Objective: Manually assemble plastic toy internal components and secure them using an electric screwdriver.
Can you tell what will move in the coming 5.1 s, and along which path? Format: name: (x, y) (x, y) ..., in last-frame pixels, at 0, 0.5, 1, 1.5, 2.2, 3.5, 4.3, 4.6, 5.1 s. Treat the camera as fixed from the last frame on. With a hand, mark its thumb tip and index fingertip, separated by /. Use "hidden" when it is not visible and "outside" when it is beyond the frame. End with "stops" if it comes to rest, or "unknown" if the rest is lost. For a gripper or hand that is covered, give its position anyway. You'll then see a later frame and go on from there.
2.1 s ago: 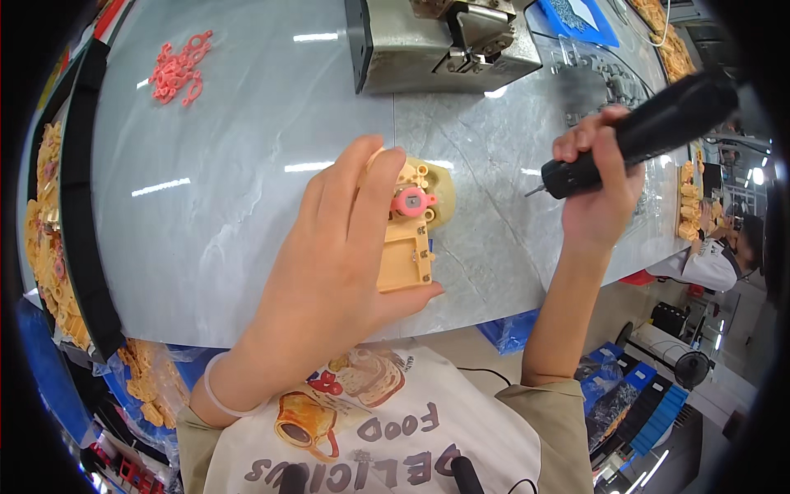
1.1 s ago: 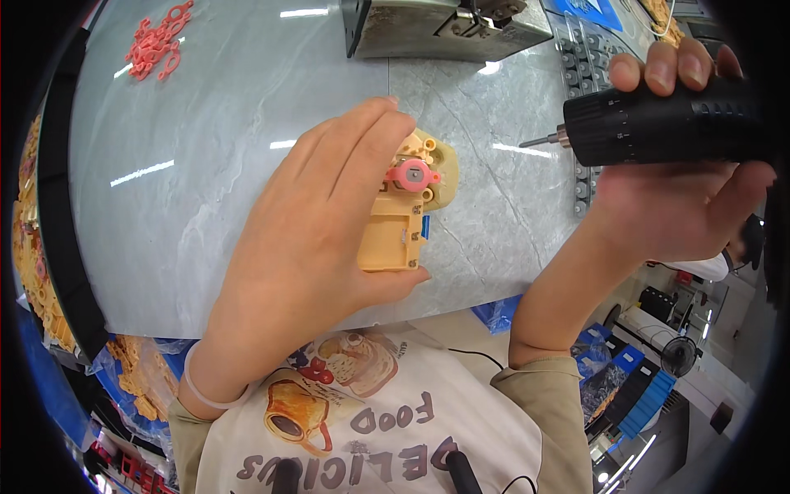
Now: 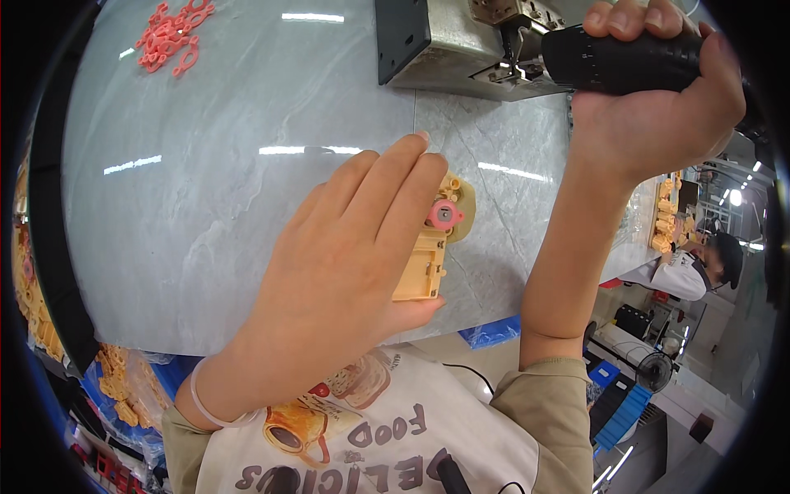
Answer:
black electric screwdriver: (642, 62) (685, 171) (658, 287) (648, 303) (650, 306) (632, 324) (628, 334) (634, 322) (657, 314)
yellow toy housing with pink motor cap: (423, 241) (421, 237) (382, 221) stops
small metal screw: hidden (475, 227) (475, 227) hidden hidden (481, 329) (484, 311) (485, 303) (514, 264)
left hand: (416, 294)/(441, 169) (417, 294)/(448, 165) (469, 296)/(492, 278) (470, 217)/(463, 209) (451, 215)/(453, 210) (459, 343)/(505, 342) (460, 325)/(492, 330) (467, 315)/(489, 312) (419, 310)/(441, 158)

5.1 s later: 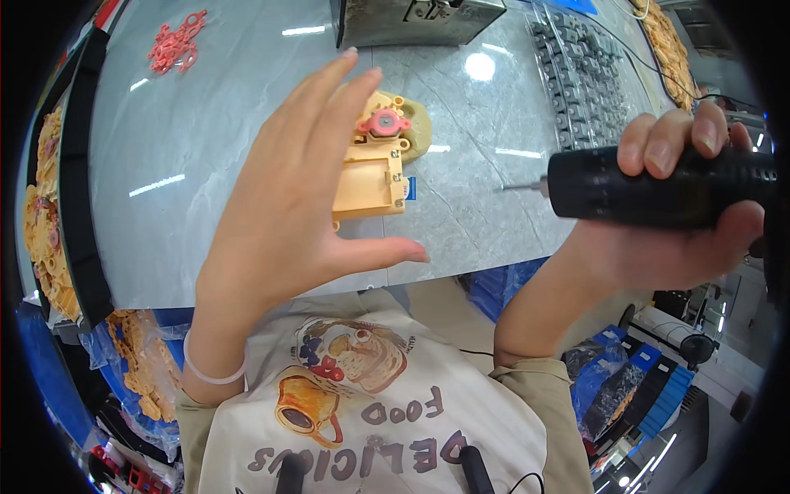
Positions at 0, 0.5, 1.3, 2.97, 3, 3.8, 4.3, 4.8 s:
black electric screwdriver: (660, 188) (649, 86) (658, 113) (515, 75) (514, 75) (464, 60) (523, 54) (629, 6)
yellow toy housing with pink motor cap: (367, 161) (385, 155) (389, 159) (403, 170) (403, 170) (407, 168) (394, 160) (395, 161)
small metal screw: (499, 189) (457, 142) (471, 139) (396, 116) (398, 117) (374, 106) (381, 107) hidden
left hand: (401, 242)/(379, 76) (401, 213)/(397, 93) (400, 216)/(398, 97) (393, 219)/(396, 96) (392, 217)/(395, 94) (391, 212)/(397, 96) (396, 217)/(396, 97) (398, 219)/(390, 103)

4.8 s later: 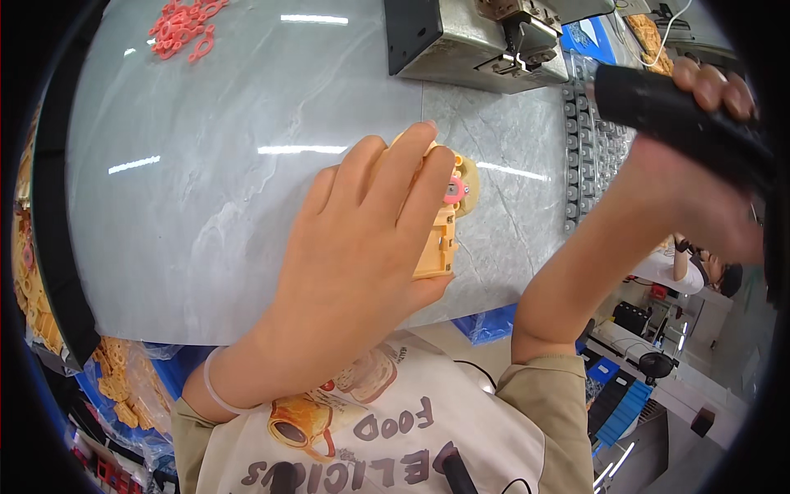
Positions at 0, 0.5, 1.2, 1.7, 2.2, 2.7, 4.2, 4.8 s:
black electric screwdriver: (681, 121) (651, 74) (647, 70) (673, 141) (637, 177) (634, 166) (624, 196) (599, 186)
small metal screw: hidden hidden hidden (521, 126) (462, 192) (461, 185) hidden (431, 190)
left hand: (424, 269)/(445, 161) (419, 277)/(448, 161) (419, 277)/(448, 161) (428, 279)/(448, 145) stops
right hand: (758, 284)/(746, 138) (763, 218)/(708, 61) unknown

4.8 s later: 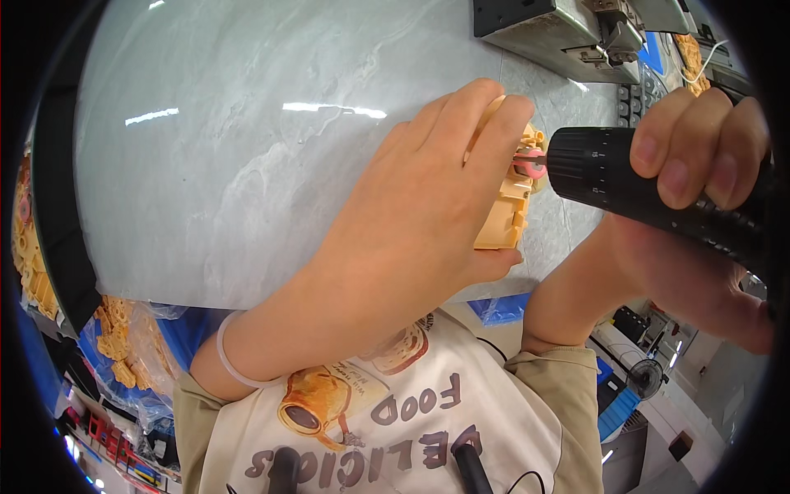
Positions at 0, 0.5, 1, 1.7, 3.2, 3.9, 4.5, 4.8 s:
black electric screwdriver: (660, 188) (690, 209) (676, 194) (668, 173) (717, 193) stops
yellow toy housing with pink motor cap: (509, 191) (503, 188) (491, 185) (482, 181) (466, 324) (420, 353) (386, 350) (376, 341)
small metal screw: hidden hidden (539, 164) (533, 153) hidden (521, 295) hidden hidden
small metal screw: (515, 158) (509, 157) (497, 154) (485, 143) (508, 273) (454, 298) (426, 306) (412, 297)
left hand: (492, 243)/(536, 111) (492, 238)/(533, 111) (484, 244)/(524, 104) (479, 257)/(512, 85) (470, 434)/(493, 165) (429, 472)/(427, 213) (411, 483)/(380, 205) (398, 475)/(380, 209)
right hand: (731, 375)/(750, 193) (747, 327)/(749, 210) (728, 285)/(709, 157) (705, 197)/(682, 128) (516, 285)/(527, 219) (499, 294)/(528, 255) (472, 297)/(505, 273) (459, 282)/(488, 262)

